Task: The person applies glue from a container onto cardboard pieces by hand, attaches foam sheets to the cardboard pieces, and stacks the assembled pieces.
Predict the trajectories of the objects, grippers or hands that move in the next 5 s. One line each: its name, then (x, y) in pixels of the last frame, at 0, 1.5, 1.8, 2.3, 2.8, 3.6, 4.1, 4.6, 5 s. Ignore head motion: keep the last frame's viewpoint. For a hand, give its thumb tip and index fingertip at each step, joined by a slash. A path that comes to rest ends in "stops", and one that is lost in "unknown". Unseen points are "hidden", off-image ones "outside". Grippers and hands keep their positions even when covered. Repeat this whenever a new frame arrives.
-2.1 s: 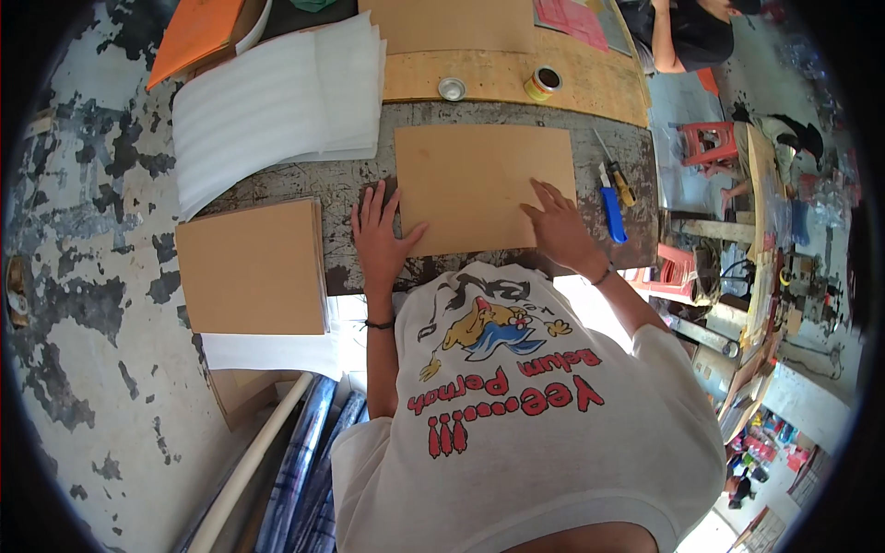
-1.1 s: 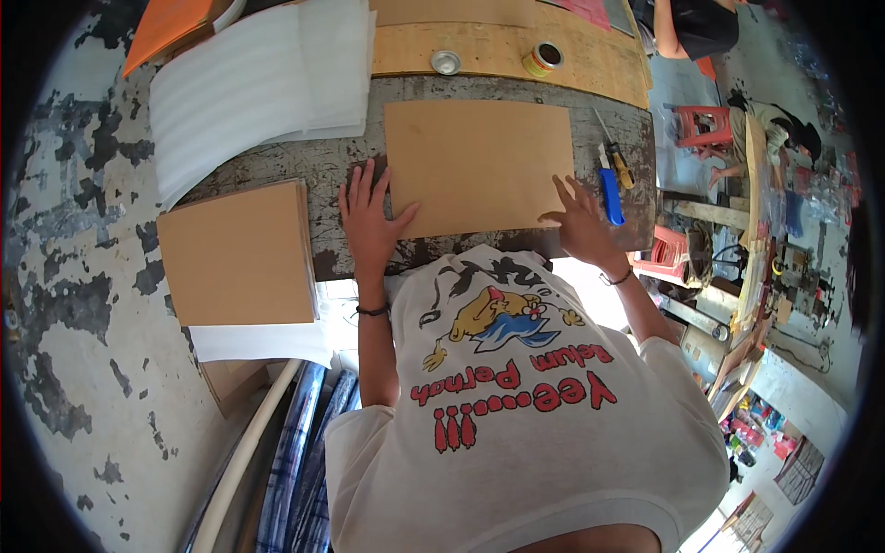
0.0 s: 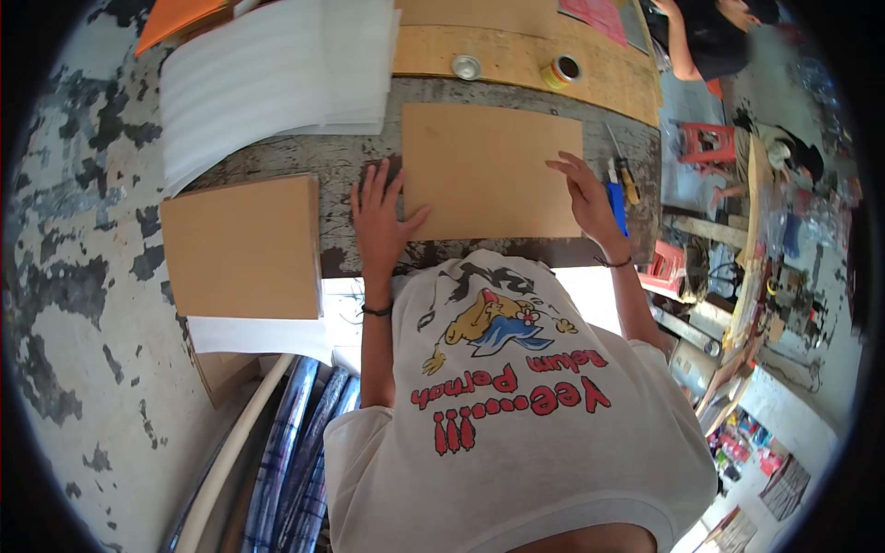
white foam sheet: (270, 72) (270, 72) (270, 72) (273, 58) (269, 44) (504, 175) stops
left hand: (425, 207)/(401, 172) (368, 138)/(339, 111) (306, 107)/(295, 86) (295, 98)/(287, 82) (299, 76)/(298, 67) (423, 145)/(384, 123) (430, 147)/(396, 120) (433, 143)/(417, 108) (444, 140)/(429, 106)
right hand: (565, 187)/(547, 166) (554, 198)/(533, 169) (547, 191)/(537, 161) (546, 154)/(553, 126) (568, 134)/(567, 102) (581, 176)/(616, 160) (575, 173)/(610, 154) (568, 179)/(608, 158) (570, 182)/(608, 160)

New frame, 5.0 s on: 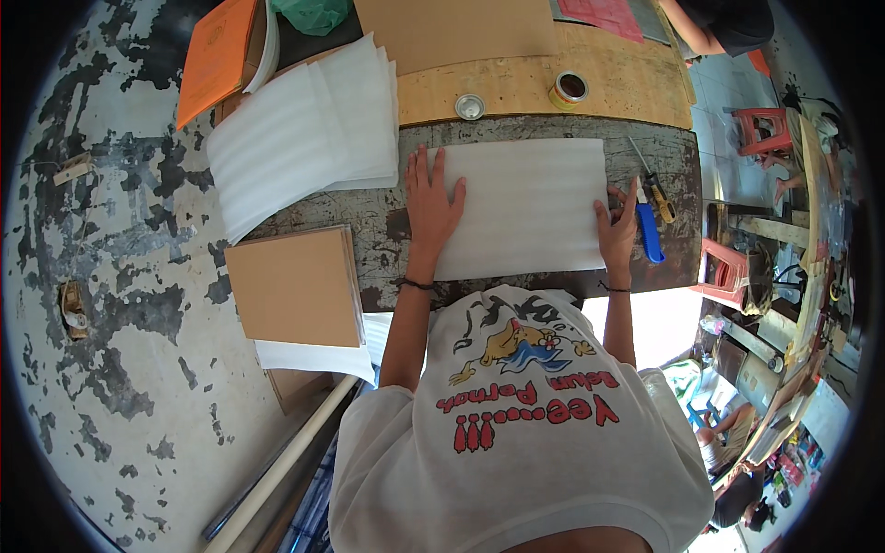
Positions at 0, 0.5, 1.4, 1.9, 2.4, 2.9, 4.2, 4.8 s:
brown cardboard sheet: hidden hidden hidden hidden hidden hidden (177, 376) (273, 308)
white foam sheet: (519, 207) (513, 207) (513, 207) (513, 207) (513, 207) (513, 207) (245, 317) hidden
left hand: (462, 181)/(442, 150) (462, 179)/(441, 147) (462, 177)/(444, 145) (465, 182)/(454, 149) (478, 189)/(458, 154) (468, 185)/(453, 153) (177, 342)/(166, 341) (254, 331)/(248, 326)
right hand: (598, 205)/(636, 177) (547, 187)/(563, 150) (547, 202)/(566, 167) (570, 204)/(598, 175) (511, 206)/(532, 167) (576, 206)/(606, 179) (309, 264)/(241, 248) (354, 330)/(325, 344)

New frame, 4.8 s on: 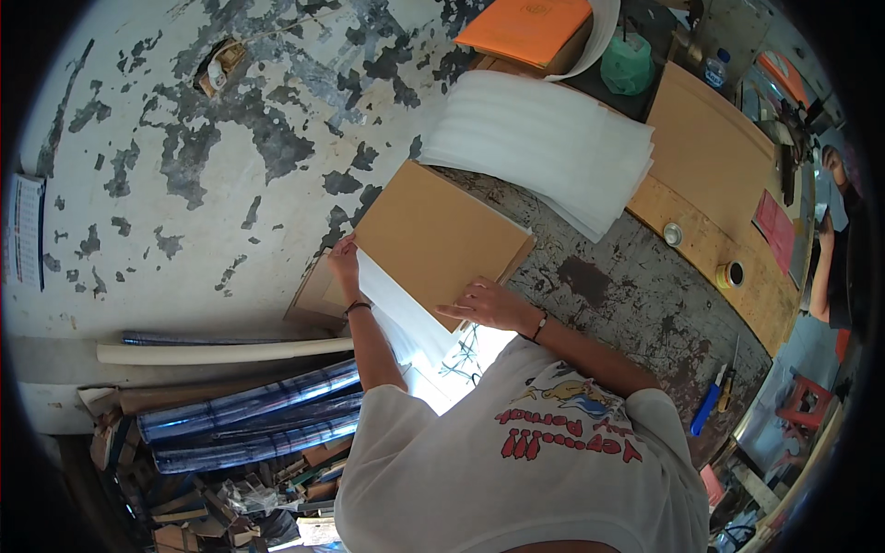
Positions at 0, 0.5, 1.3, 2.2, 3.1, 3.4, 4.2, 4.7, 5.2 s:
brown cardboard sheet: (442, 242) (444, 244) (439, 252) (539, 229) stops
brown cardboard sheet: (708, 159) (708, 159) (708, 159) (708, 159) (708, 159) (736, 165) (728, 164) (739, 165) (762, 157)
left hand: (354, 241)/(353, 233) (357, 234)/(344, 228) (391, 262)/(369, 257) (606, 317)/(615, 314) (656, 123)/(639, 100) (656, 116)/(635, 93) (653, 119)/(629, 92) (670, 98)/(654, 81) (674, 87)/(661, 73)
right hand: (464, 315)/(436, 305) (472, 305)/(453, 275) (521, 256)/(532, 221) (708, 266)/(723, 269) (714, 275)/(730, 276) (708, 269)/(724, 270) (710, 263)/(719, 266) (711, 262)/(717, 264) (711, 265)/(722, 271)

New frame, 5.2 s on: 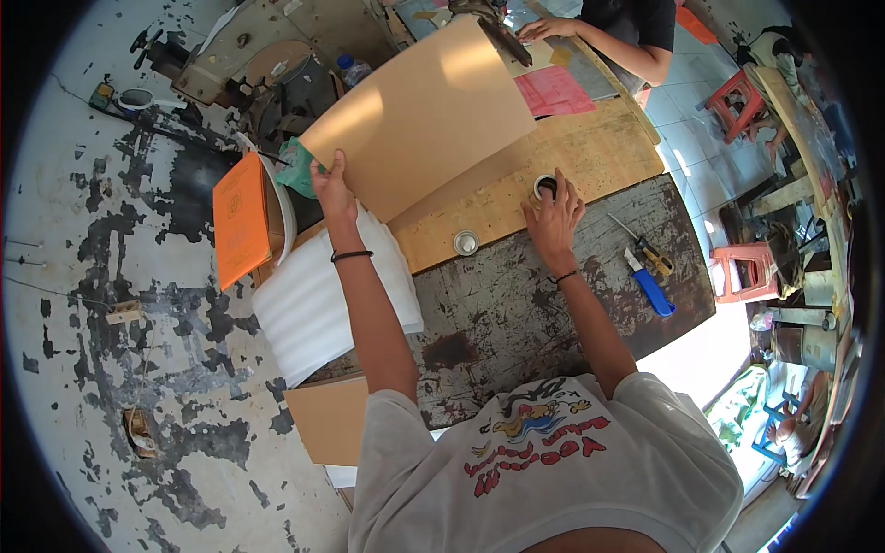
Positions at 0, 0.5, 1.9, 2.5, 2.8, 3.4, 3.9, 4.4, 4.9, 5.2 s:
brown cardboard sheet: (422, 122) (449, 171) (514, 320) (524, 318) stops
left hand: (341, 149)/(327, 147) (354, 252)/(352, 232) (438, 305)/(432, 306) (443, 303)/(433, 304) (445, 303)/(435, 303) (446, 302)/(436, 301) (470, 305)/(433, 296) (502, 360)/(463, 329) (515, 375)/(474, 332) unknown
right hand: (529, 204)/(543, 194) (535, 207)/(543, 191) (526, 202)/(540, 186) (573, 159)/(551, 182) (591, 139)/(561, 155) (627, 57)/(582, 66) (653, 120)/(580, 141) (636, 180)/(531, 199) (522, 277)/(528, 255) (511, 308)/(519, 272)

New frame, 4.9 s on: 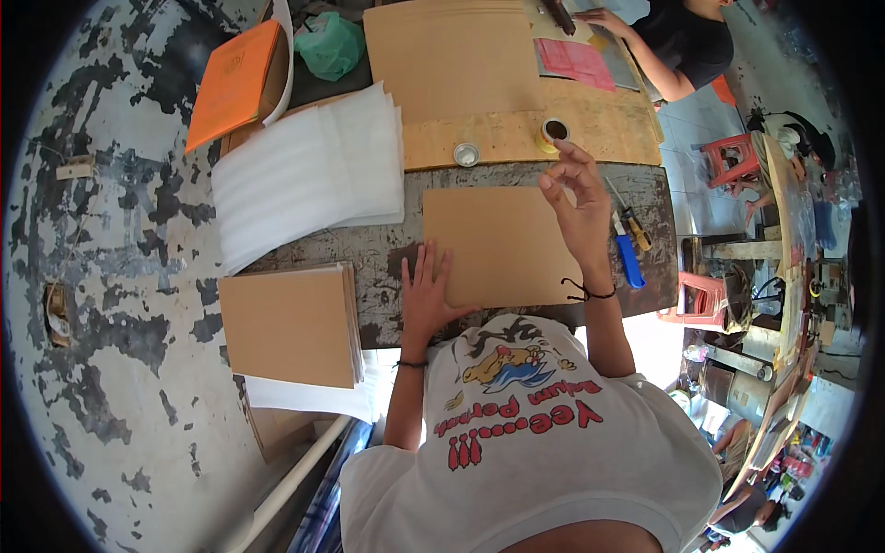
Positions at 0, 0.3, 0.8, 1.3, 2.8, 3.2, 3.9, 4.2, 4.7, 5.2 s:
right hand: (537, 182)/(547, 165) (520, 209)/(533, 178) (465, 240)/(475, 171) (459, 238)/(449, 166) (475, 219)/(450, 196) (482, 225)/(457, 202) (586, 212)/(548, 206) (591, 208)/(552, 205) (611, 165)/(576, 161) (610, 150)/(571, 148)

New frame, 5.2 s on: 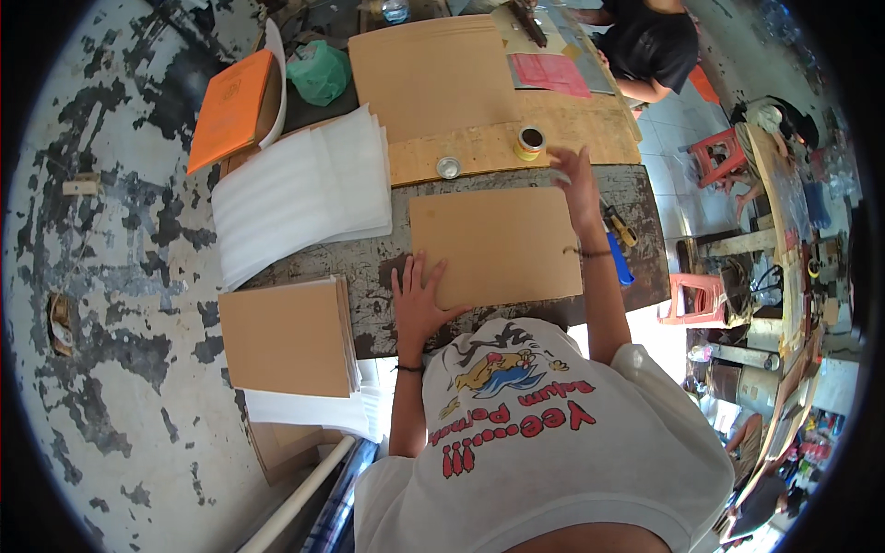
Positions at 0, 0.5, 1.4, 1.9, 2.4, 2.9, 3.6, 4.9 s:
right hand: (587, 148)/(552, 151) (508, 244)/(494, 242) (515, 248)/(504, 240) (502, 267)/(501, 244) (549, 227)/(526, 232) (567, 269)/(563, 256) (567, 302)/(569, 277) (600, 241)/(582, 227)

